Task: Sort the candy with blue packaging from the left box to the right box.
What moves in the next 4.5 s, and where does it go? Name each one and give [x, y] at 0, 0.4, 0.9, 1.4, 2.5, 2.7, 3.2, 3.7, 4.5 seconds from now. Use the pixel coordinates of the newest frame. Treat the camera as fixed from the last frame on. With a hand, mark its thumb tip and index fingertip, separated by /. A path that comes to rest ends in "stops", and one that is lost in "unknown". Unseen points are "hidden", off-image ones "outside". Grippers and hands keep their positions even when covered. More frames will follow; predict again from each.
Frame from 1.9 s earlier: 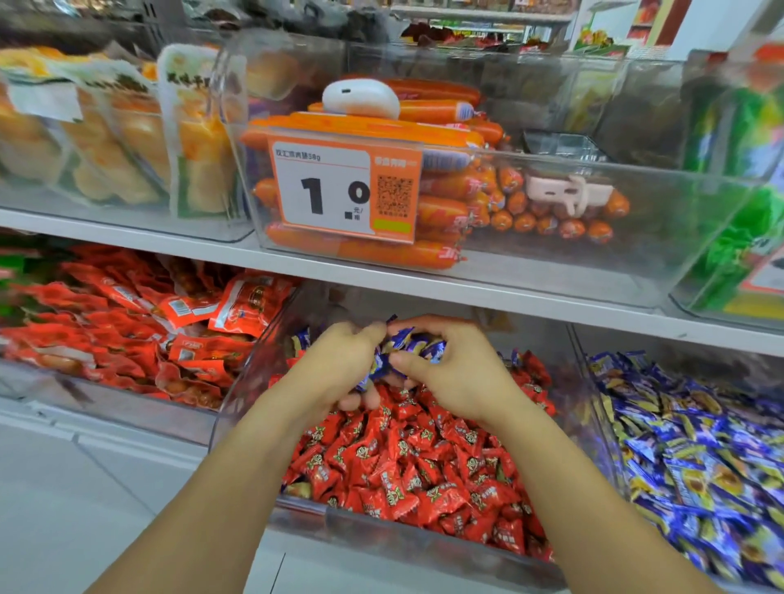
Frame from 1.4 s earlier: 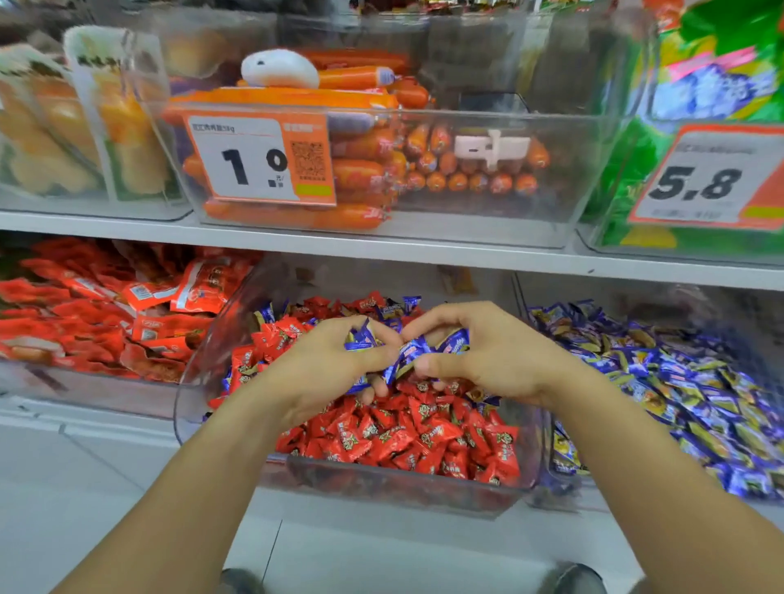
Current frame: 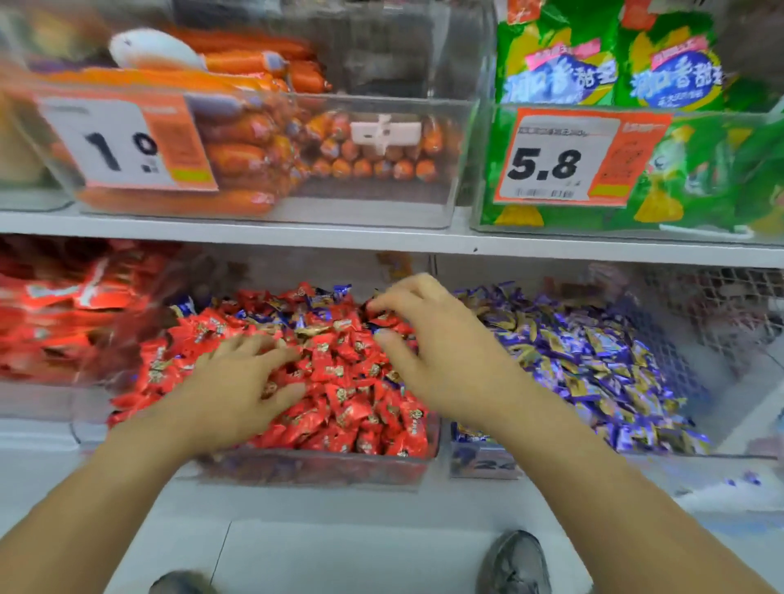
handful of blue-wrapped candies: hidden [292, 311] [287, 319] [267, 340] [287, 353] [287, 353] [258, 390] [286, 350] [302, 334]
left hand: [309, 382]/[305, 352] [278, 383]/[286, 372] [284, 376]/[242, 303] [281, 376]/[254, 278] [281, 376]/[283, 325] [281, 409]/[279, 347] [241, 410]/[253, 372] [268, 368]/[279, 359] [287, 297]/[264, 329]
right hand: [379, 331]/[369, 310] [312, 310]/[313, 285] [291, 357]/[275, 309] [275, 376]/[255, 317] [328, 299]/[321, 298] [349, 316]/[318, 311] [260, 411]/[260, 376] [297, 364]/[290, 358] [323, 284]/[331, 293]

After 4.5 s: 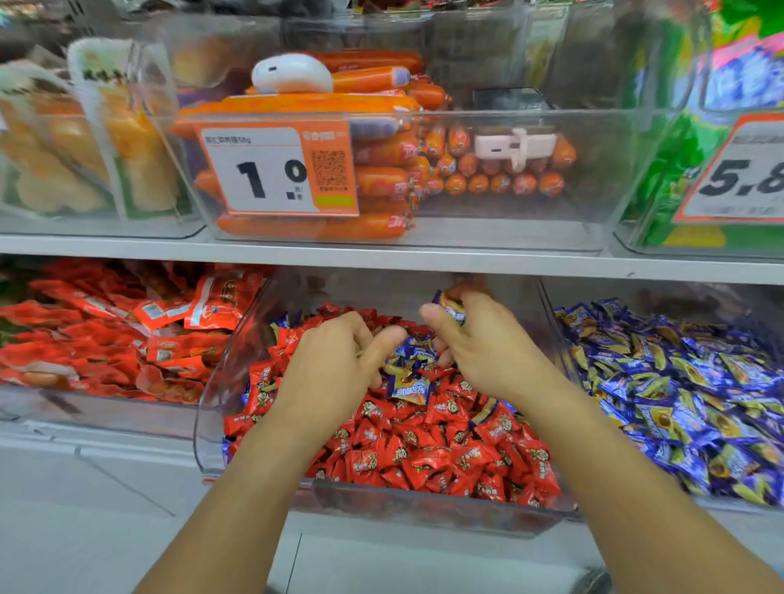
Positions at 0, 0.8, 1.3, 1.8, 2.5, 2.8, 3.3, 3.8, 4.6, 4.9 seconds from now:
handful of blue-wrapped candies: [412, 361] [392, 371] [386, 373] [389, 358] [368, 356] [367, 355] [399, 354] [400, 365] [433, 359] [487, 359]
left hand: [400, 323]/[373, 355] [401, 392]/[381, 371] [374, 389]/[378, 367] [374, 369]/[367, 350] [359, 354]/[357, 341] [351, 353]/[350, 341] [382, 330]/[391, 326] [380, 344]/[381, 353] [421, 343]/[441, 356] [505, 361]/[499, 356]
right hand: [429, 306]/[435, 315] [398, 366]/[410, 352] [441, 361]/[421, 344] [454, 334]/[455, 337] [389, 362]/[405, 354] [384, 369]/[390, 359] [418, 361]/[420, 363] [423, 384]/[425, 352] [438, 367]/[422, 342] [504, 378]/[483, 320]

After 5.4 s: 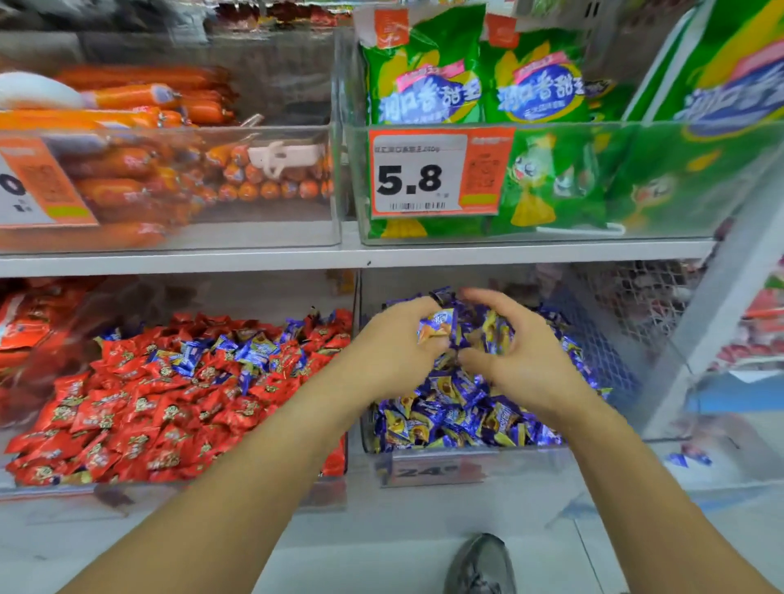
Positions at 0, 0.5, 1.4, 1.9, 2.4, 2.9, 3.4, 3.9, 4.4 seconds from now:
handful of blue-wrapped candies: [463, 328] [430, 344] hidden hidden hidden hidden hidden hidden hidden
handful of blue-wrapped candies: [233, 353] [233, 353] [207, 349] [193, 344] [176, 337] [149, 323] [171, 323] [183, 314] [221, 306]
left hand: [449, 334]/[447, 325] [380, 351]/[379, 330] [204, 360]/[205, 354] [196, 362]/[192, 325] [184, 346]/[173, 337] [164, 306]/[143, 310] [170, 312]/[149, 311] [210, 310]/[216, 319] [242, 325]/[256, 319]
right hand: [461, 355]/[456, 292] [458, 343]/[468, 297] [221, 376]/[234, 331] [217, 367]/[224, 337] [233, 319]/[222, 323] [218, 341]/[218, 317] [231, 362]/[227, 341] [217, 339]/[225, 321] [256, 317]/[255, 307]

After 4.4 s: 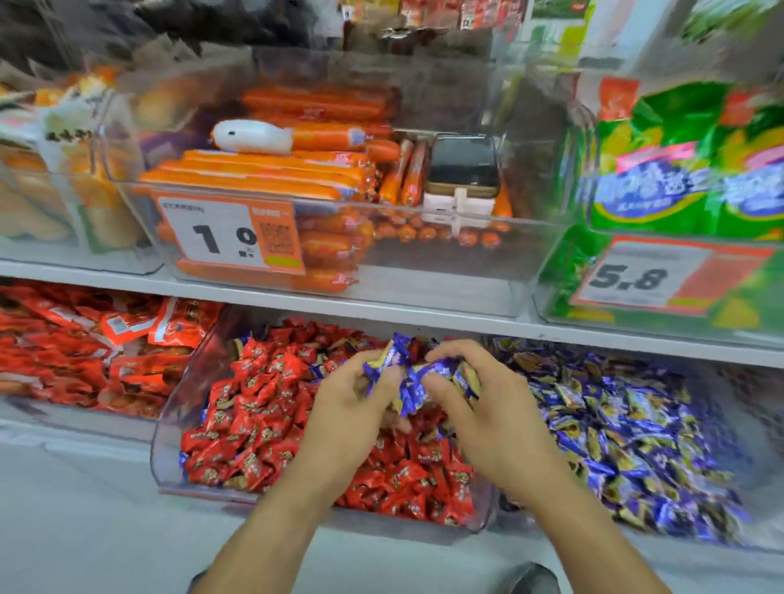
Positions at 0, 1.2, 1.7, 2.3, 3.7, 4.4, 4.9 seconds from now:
handful of blue-wrapped candies: hidden hidden hidden hidden [381, 384] [317, 400] [299, 373]
left hand: [397, 370]/[406, 364] [389, 426]/[373, 410] [349, 448]/[356, 410] [331, 409]/[329, 345] [373, 449]/[354, 334] [305, 403]/[312, 368] [278, 332]/[287, 336]
right hand: [424, 375]/[424, 364] [419, 401]/[410, 372] [394, 502]/[368, 434] [332, 403]/[332, 367] [384, 441]/[361, 379] [328, 472]/[328, 379] [323, 401]/[323, 372]

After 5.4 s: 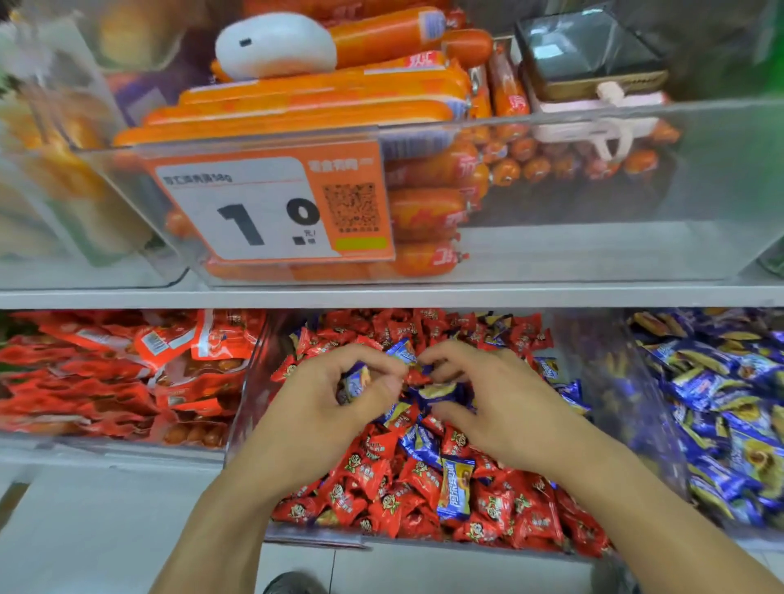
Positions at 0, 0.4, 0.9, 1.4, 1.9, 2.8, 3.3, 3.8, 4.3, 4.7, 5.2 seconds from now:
handful of blue-wrapped candies: [394, 382] [424, 378] [430, 413] [451, 439] [498, 427] outside hidden hidden hidden hidden hidden
small bunch of blue-wrapped candies: hidden hidden hidden hidden hidden hidden hidden hidden [502, 450] [496, 413] [460, 411]
small bunch of blue-wrapped candies: hidden hidden hidden hidden hidden hidden hidden hidden hidden [555, 417] [507, 348]
left hand: [400, 376]/[406, 380] [419, 420]/[401, 374] [405, 411]/[401, 414] [452, 467]/[439, 421] [513, 403]/[489, 437] outside [535, 456]/[507, 411] [497, 459]/[495, 427] [510, 451]/[507, 422] [490, 405]/[476, 429] [487, 410]/[482, 416]
right hand: [427, 405]/[413, 359] [465, 344]/[436, 336] [454, 431]/[443, 436] [460, 461]/[480, 435] [490, 445]/[488, 440] [780, 344]/[773, 318] [627, 356]/[610, 330] [572, 449]/[536, 401] [546, 458]/[544, 434] [532, 428]/[553, 422] [517, 361]/[527, 378]

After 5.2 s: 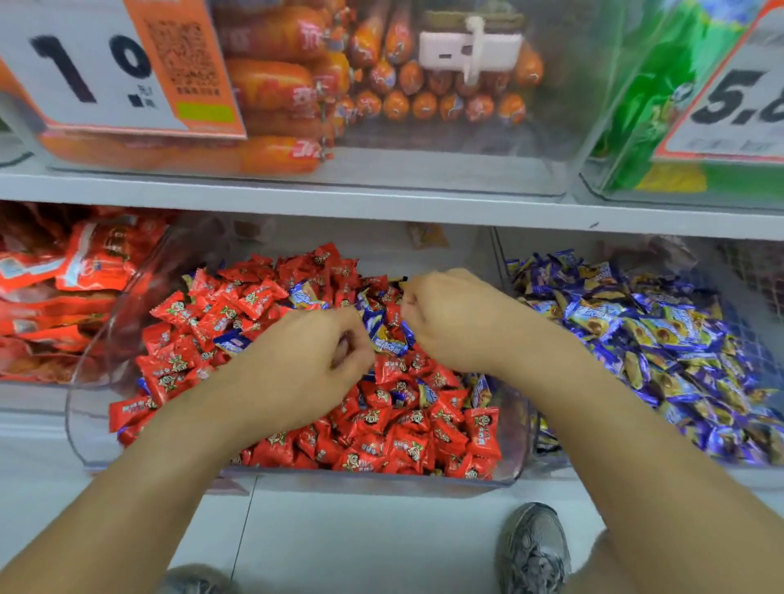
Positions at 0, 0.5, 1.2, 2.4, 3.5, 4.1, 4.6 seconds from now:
small bunch of blue-wrapped candies: [347, 347] [310, 337] [330, 332] [347, 322] [290, 279] [282, 278] [277, 309]
small bunch of blue-wrapped candies: [402, 294] [392, 297] [374, 332] [394, 341] [370, 305] [394, 311] [380, 321]
left hand: [373, 347]/[368, 352] [355, 339]/[327, 351] [339, 340]/[345, 319] [360, 320]/[352, 316] [322, 285]/[302, 270] [301, 277]/[304, 277] [312, 301]/[311, 304]
right hand: [410, 306]/[420, 324] [375, 305]/[398, 307] [361, 368]/[348, 309] [363, 363]/[374, 349] [386, 313]/[390, 316] [393, 306]/[401, 315] [376, 328]/[371, 323]

